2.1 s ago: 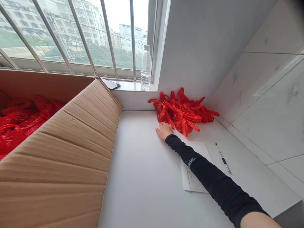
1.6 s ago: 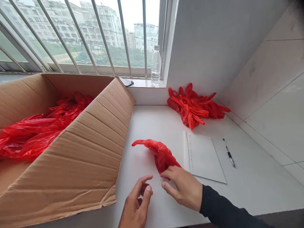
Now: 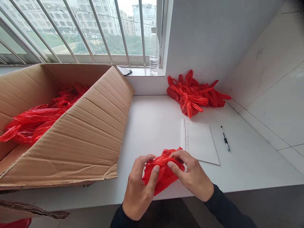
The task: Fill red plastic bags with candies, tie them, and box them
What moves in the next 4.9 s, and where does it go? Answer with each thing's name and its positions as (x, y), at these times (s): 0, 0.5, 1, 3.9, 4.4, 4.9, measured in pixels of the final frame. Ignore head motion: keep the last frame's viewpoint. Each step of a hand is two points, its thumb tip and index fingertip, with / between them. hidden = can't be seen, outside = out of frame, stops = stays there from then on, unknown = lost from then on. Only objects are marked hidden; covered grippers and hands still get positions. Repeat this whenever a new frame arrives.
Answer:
red plastic bag of candies: (163, 171) (165, 168) (169, 164) (156, 185) (159, 187) (162, 190)
left hand: (157, 165)/(157, 161) (157, 166)/(157, 153) (151, 162)/(147, 152) unknown
right hand: (170, 163)/(169, 161) (177, 162)/(178, 159) (189, 151)/(189, 147) (166, 167)/(169, 178) (170, 167)/(176, 179) (191, 183)/(187, 187)

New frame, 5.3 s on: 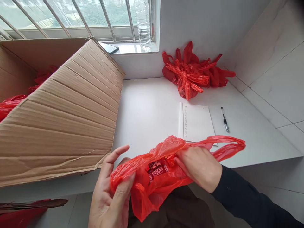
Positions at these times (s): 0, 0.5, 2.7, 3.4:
right hand: (182, 159)/(184, 166) (178, 157)/(181, 165) (159, 150)/(155, 155) (167, 158)/(162, 154)

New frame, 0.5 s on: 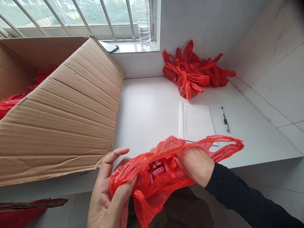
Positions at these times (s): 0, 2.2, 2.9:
left hand: (142, 171)/(125, 149) (138, 165)/(126, 142) (140, 165)/(130, 143)
right hand: (178, 157)/(181, 165) (159, 149)/(156, 154) (167, 158)/(162, 153)

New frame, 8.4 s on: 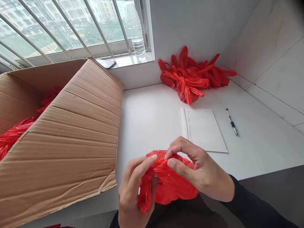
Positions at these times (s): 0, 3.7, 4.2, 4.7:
red plastic bag of candies: (169, 179) (63, 144) hidden hidden
left hand: (151, 173)/(157, 159) (74, 137)/(73, 132) unknown

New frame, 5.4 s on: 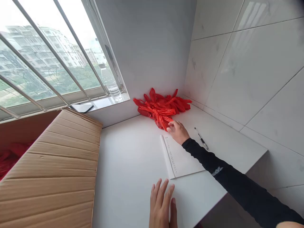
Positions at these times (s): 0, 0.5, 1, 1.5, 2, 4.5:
red plastic bag of candies: (164, 118) (161, 129) (157, 189) (162, 206) (159, 214) outside
left hand: (168, 200)/(175, 185) (148, 204)/(150, 191) (142, 203)/(142, 187) (140, 215)/(145, 211) (129, 221)/(131, 215) unknown
right hand: (169, 129)/(170, 125) (163, 128)/(162, 126) (176, 204)/(170, 205) (180, 186)/(179, 187) (182, 189)/(182, 191) (176, 207)/(175, 210)

